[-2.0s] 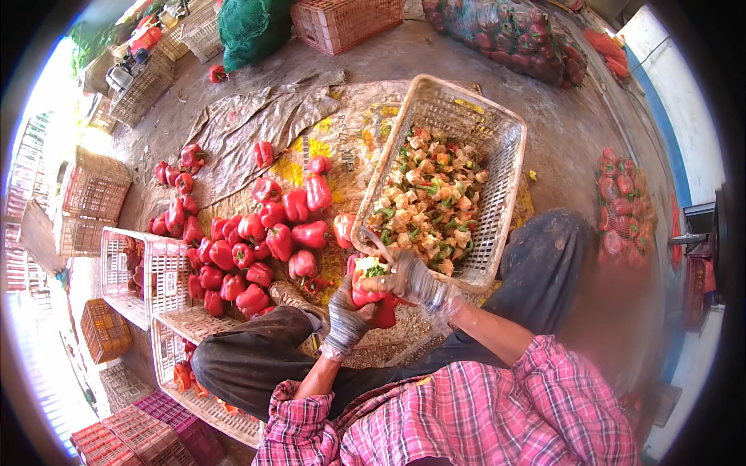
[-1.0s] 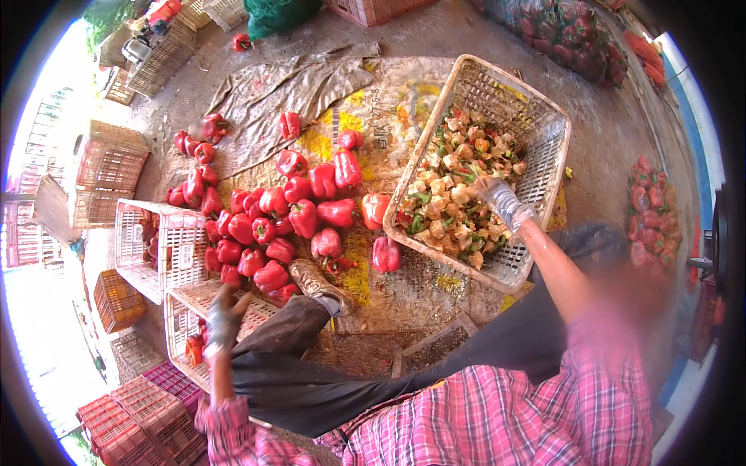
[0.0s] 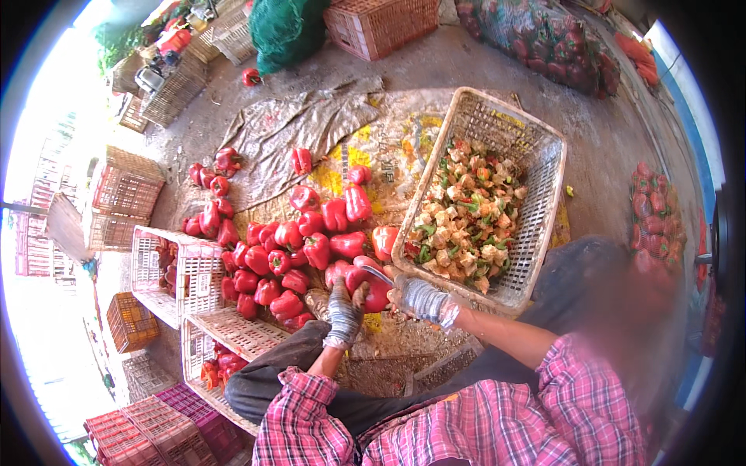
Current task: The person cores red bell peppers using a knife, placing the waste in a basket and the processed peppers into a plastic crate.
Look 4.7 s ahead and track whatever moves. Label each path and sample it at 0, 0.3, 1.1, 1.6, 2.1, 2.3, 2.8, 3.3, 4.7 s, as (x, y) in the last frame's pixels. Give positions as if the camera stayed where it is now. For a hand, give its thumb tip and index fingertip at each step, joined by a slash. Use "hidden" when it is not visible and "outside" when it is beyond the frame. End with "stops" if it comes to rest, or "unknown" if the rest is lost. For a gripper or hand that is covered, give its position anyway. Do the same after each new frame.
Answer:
curved knife with wooden handle: (387, 280) (398, 306) (425, 300) (435, 288) (419, 314) (439, 293) (480, 258) (480, 263) (410, 291)
red bell pepper: (368, 285) (366, 291) (393, 304) (385, 293) (379, 287) (347, 293) hidden hidden hidden
orange-red bell pepper: (385, 242) (385, 242) (385, 242) (385, 242) (385, 242) (385, 242) (385, 242) (387, 241) (416, 330)
left hand: (366, 283)/(358, 277) (358, 289)/(348, 281) (374, 297)/(379, 288) (376, 292)/(368, 285) (380, 288)/(374, 281) (339, 289)/(333, 293) (218, 321)/(209, 316) (401, 247)/(374, 236) (397, 310)/(416, 300)
right hand: (390, 294)/(387, 280) (396, 312)/(400, 304) (409, 301)/(396, 287) (417, 273)/(407, 261) (407, 284)/(407, 299) (436, 266)/(430, 280) (481, 231)/(469, 232) (472, 246)/(465, 250) (408, 335)/(412, 292)

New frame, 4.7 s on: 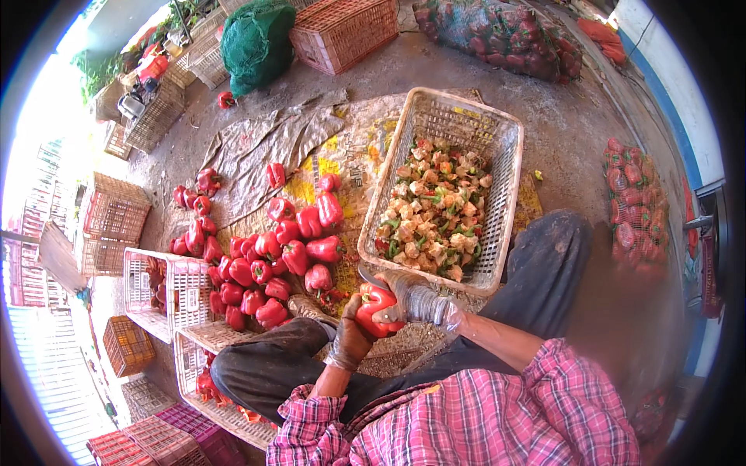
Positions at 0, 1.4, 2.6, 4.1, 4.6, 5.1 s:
curved knife with wooden handle: (375, 280) (378, 288) (389, 245) (429, 248) (375, 259) (405, 255)
orange-red bell pepper: (378, 310) (374, 277) (382, 287) hidden hidden hidden
red bell pepper: (318, 278) (318, 278) (318, 278) (316, 279) (351, 266) (382, 287)
left hand: (363, 297)/(381, 287) (360, 292)/(369, 282) (393, 295)/(385, 281) (322, 274)/(319, 273) (344, 273)/(328, 246) (366, 293)/(378, 271)
right hand: (377, 322)/(379, 281) (372, 304)/(386, 302) (376, 256)/(392, 266) (413, 237)/(412, 242) (374, 271)/(367, 248) (403, 271)/(393, 263)

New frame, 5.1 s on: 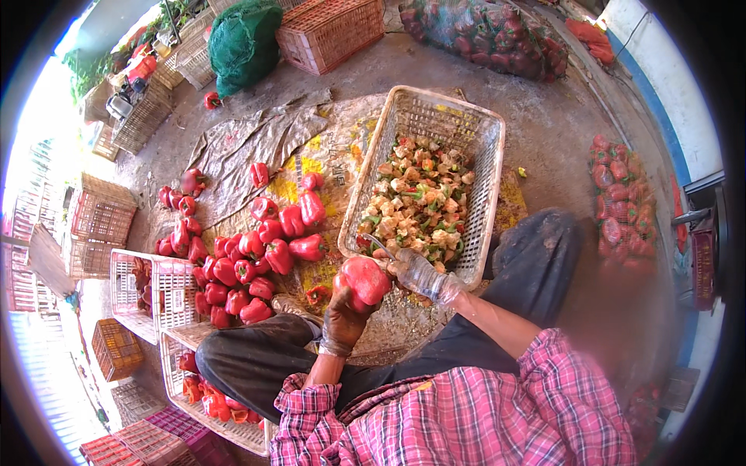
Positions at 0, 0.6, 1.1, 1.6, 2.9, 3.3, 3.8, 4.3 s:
curved knife with wooden handle: (386, 250) (371, 288) (376, 291) hidden (395, 215) (301, 279) (337, 279) (353, 275)
red bell pepper: (361, 282) (352, 281) (354, 280) (362, 286) (300, 287) (296, 289) (332, 295) (344, 287)
left hand: (346, 288)/(359, 267) (324, 280)/(349, 269) (328, 279)/(345, 268) (332, 279)/(354, 271) (299, 290)/(280, 271) (262, 298)/(282, 275) (302, 288)/(317, 277) (320, 284)/(332, 273)
right hand: (384, 266)/(375, 259) (378, 291)/(371, 250) (376, 294)/(377, 251) (367, 262)/(373, 266) (369, 243)/(370, 209) (298, 303)/(288, 270) (344, 312)/(329, 280) (341, 306)/(353, 268)

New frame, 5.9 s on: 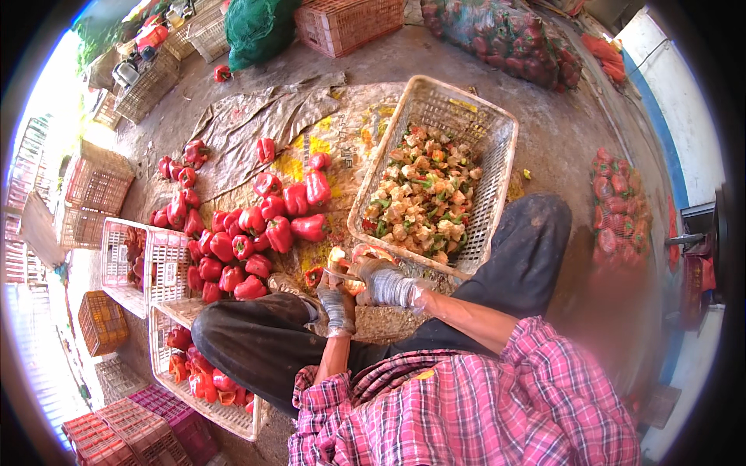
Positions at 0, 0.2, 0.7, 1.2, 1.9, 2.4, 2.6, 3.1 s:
curved knife with wooden handle: (347, 276) (360, 275) (406, 226) (409, 235) (427, 238) (319, 244) (336, 244) (373, 257)
red bell pepper: (352, 266) (358, 269) (333, 267) (136, 292) hidden hidden hidden hidden
red bell pepper: (279, 234) (279, 234) (279, 234) (279, 234) (281, 230) (292, 229) (306, 234) (315, 251)
left hand: (333, 267)/(341, 262) (340, 265)/(349, 264) (310, 272)/(320, 272) (143, 314)/(150, 304) (295, 236)/(269, 232) (304, 246)/(276, 226) (320, 253)/(290, 230) (315, 261)/(300, 248)
right hand: (362, 297)/(353, 278) (362, 305)/(350, 277) (399, 217)/(392, 221) (397, 210)/(394, 218) (415, 221)/(414, 225) (328, 257)/(327, 228) (339, 258)/(338, 220) (370, 275)/(372, 249)

